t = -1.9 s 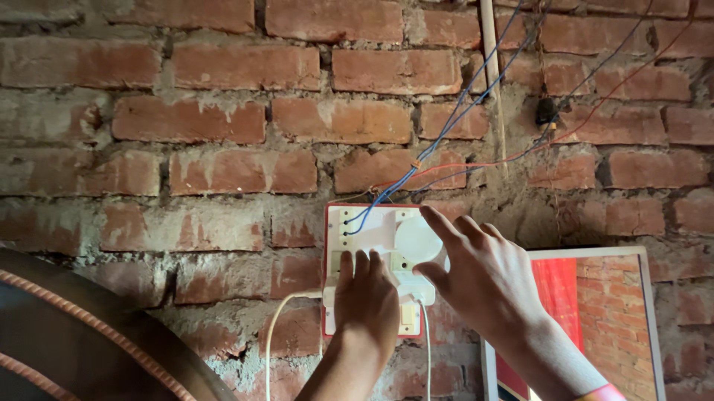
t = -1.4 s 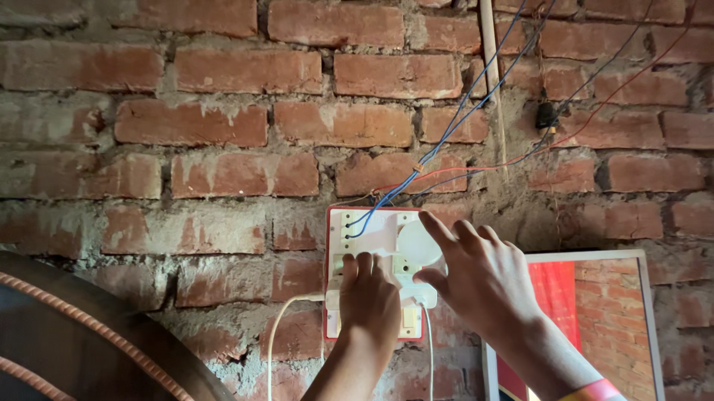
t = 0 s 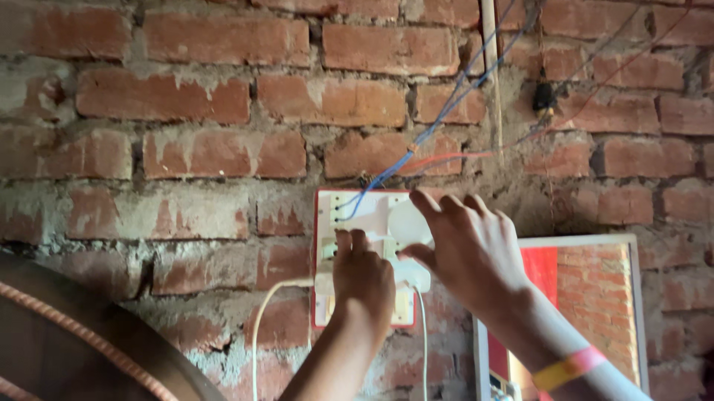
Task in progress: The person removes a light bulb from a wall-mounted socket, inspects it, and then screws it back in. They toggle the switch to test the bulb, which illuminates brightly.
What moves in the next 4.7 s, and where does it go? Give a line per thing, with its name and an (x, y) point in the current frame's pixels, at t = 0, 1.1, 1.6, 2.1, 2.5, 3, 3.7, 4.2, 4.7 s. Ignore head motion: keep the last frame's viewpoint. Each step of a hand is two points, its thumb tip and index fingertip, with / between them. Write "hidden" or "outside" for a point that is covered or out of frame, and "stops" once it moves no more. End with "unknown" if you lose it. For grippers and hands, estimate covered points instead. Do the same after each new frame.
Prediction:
small white light bulb: (408, 223) (407, 221) (410, 230) (431, 235) (474, 255) (476, 315) outside outside outside
large white light bulb: hidden hidden hidden hidden hidden (537, 375) outside outside outside
left hand: (378, 284)/(364, 277) (377, 278)/(366, 266) (369, 284)/(352, 282) (374, 275)/(369, 265) (376, 270)/(375, 271) (387, 348)/(388, 285) outside outside outside
right hand: (405, 256)/(414, 190) (406, 250)/(408, 188) (413, 259)/(407, 198) (428, 264)/(432, 201) (469, 283)/(482, 214) (486, 364)/(496, 270) outside outside outside

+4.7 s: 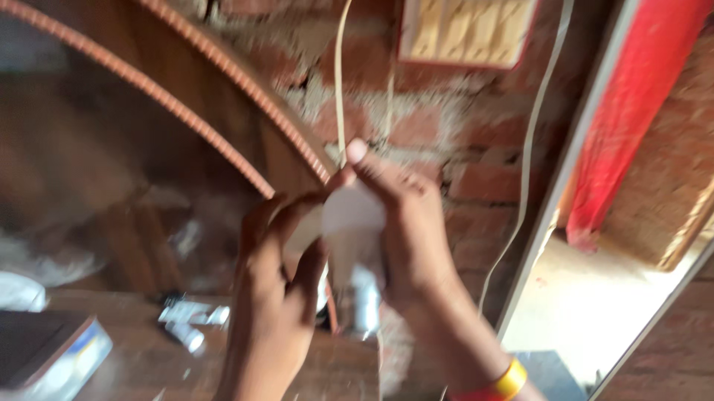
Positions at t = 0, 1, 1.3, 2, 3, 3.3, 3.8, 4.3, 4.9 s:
small white light bulb: (306, 243) (246, 374) (276, 364) (330, 345) (335, 336) (316, 344) (301, 340) (296, 331) (295, 323)
large white light bulb: (356, 245) (297, 333) (297, 334) (321, 315) (290, 326) (278, 344) (269, 345) (271, 344) (276, 340)
left hand: (323, 241)/(313, 194) (311, 331)/(302, 313) (304, 329)/(303, 315) (325, 304)/(327, 291) (313, 322)/(276, 297) (295, 327)/(270, 320) (281, 328)/(258, 324) (283, 328)/(264, 325) (286, 327)/(267, 328)
right hand: (355, 146)/(349, 182) (318, 274)/(291, 294) (337, 283)/(295, 285) (345, 299)/(322, 295) (341, 310)/(334, 306) (316, 337)/(327, 319) (297, 348)/(313, 322) (294, 344)/(306, 316) (303, 343)/(315, 312)

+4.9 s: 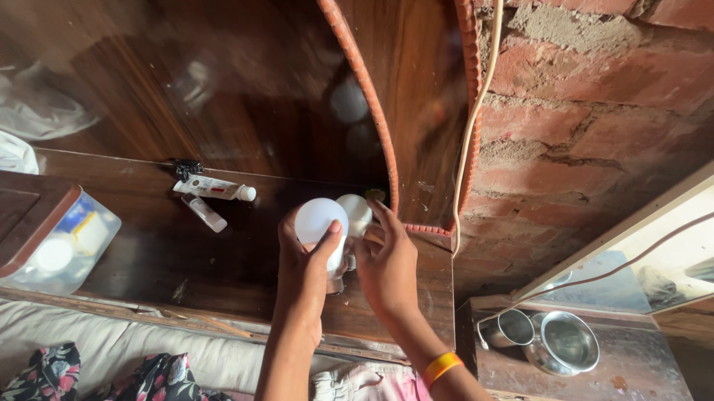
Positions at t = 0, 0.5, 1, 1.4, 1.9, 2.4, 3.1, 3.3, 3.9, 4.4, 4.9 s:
large white light bulb: (322, 234) (312, 242) (368, 232) (486, 230) hidden hidden hidden hidden hidden hidden hidden
left hand: (337, 221)/(309, 214) (325, 232)/(301, 218) (396, 260)/(350, 189) (501, 292)/(490, 166) unknown
right hand: (357, 238)/(372, 198) (369, 247)/(386, 213) (431, 239)/(424, 212) (506, 258)/(493, 185) unknown

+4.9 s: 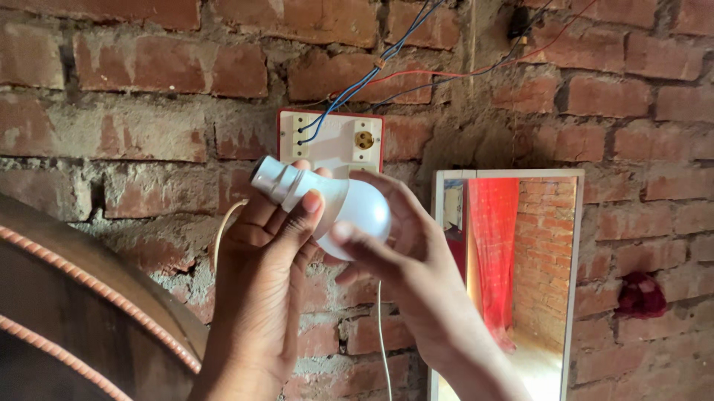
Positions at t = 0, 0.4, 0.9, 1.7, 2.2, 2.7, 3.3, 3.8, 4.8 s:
large white light bulb: (335, 211) (334, 185) (364, 171) (394, 187) (403, 181) (391, 133) (386, 135) (377, 146) (398, 144)
left hand: (310, 211)/(303, 174) (319, 184)/(307, 150) (346, 159)/(315, 105) (395, 231)/(387, 147) (412, 209)/(388, 114) (383, 103)/(312, 30) (368, 112)/(355, 82) (358, 122)/(352, 88) (370, 123)/(377, 110)
right hand: (346, 224)/(345, 187) (354, 194)/(352, 162) (391, 166)/(371, 150) (435, 171)/(385, 186) (446, 165)/(397, 172) (423, 139)/(392, 120) (436, 123)/(380, 125) (423, 126)/(376, 132) (446, 137)/(398, 141)

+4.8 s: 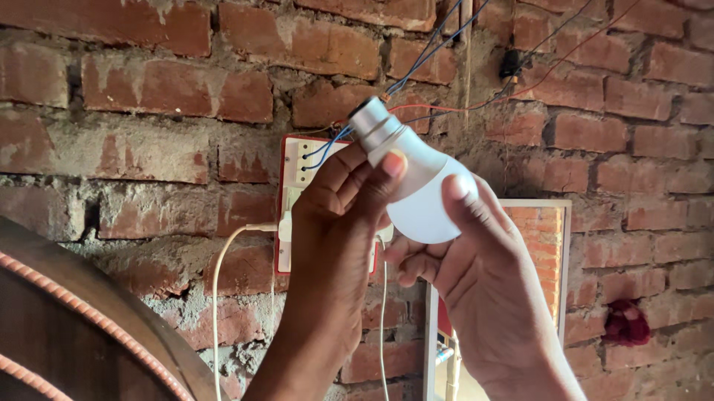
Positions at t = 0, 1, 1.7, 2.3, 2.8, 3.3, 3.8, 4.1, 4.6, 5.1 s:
large white light bulb: (417, 180) (430, 198) (452, 186) (427, 175) (422, 166) (418, 174) (381, 192) (372, 193) (378, 195) (384, 196)
left hand: (394, 161)/(394, 146) (408, 186)/(401, 159) (420, 170)/(415, 156) (403, 171)/(396, 138) (386, 164)/(387, 128) (380, 166)/(377, 137) (336, 176)/(334, 156) (314, 178)/(323, 151) (316, 172)/(312, 145) (327, 175)/(332, 151)
right hand: (468, 179)/(414, 176) (447, 225)/(456, 154) (468, 224)/(482, 139) (427, 217)/(454, 135) (413, 208)/(459, 126) (405, 211)/(449, 132) (384, 235)/(413, 154) (369, 224)/(391, 154) (375, 234)/(398, 148) (394, 243)/(415, 149)

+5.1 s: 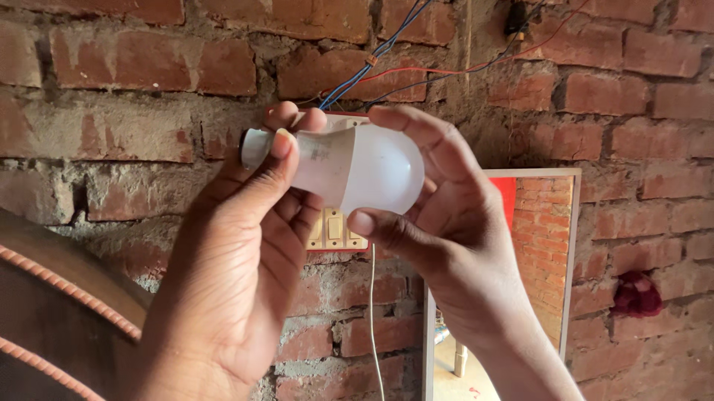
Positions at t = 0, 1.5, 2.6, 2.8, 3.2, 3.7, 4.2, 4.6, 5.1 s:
large white light bulb: (344, 166) (313, 145) (119, 238) (129, 259) (141, 291) (172, 282) (294, 256) (280, 222) (276, 231)
left hand: (276, 144)/(289, 118) (251, 119)/(306, 114) (11, 259)/(27, 161) (27, 299)/(27, 184) (121, 306)/(93, 233) (72, 323)/(80, 263) (224, 287)/(202, 211) (231, 246)/(215, 180) (196, 251)/(202, 198)
right hand: (348, 217)/(378, 111) (322, 224)/(370, 84) (172, 316)/(286, 160) (207, 319)/(271, 175) (187, 385)/(286, 187) (240, 400)/(332, 179) (374, 279)/(380, 184) (341, 249)/(378, 151) (316, 301)/(376, 174)

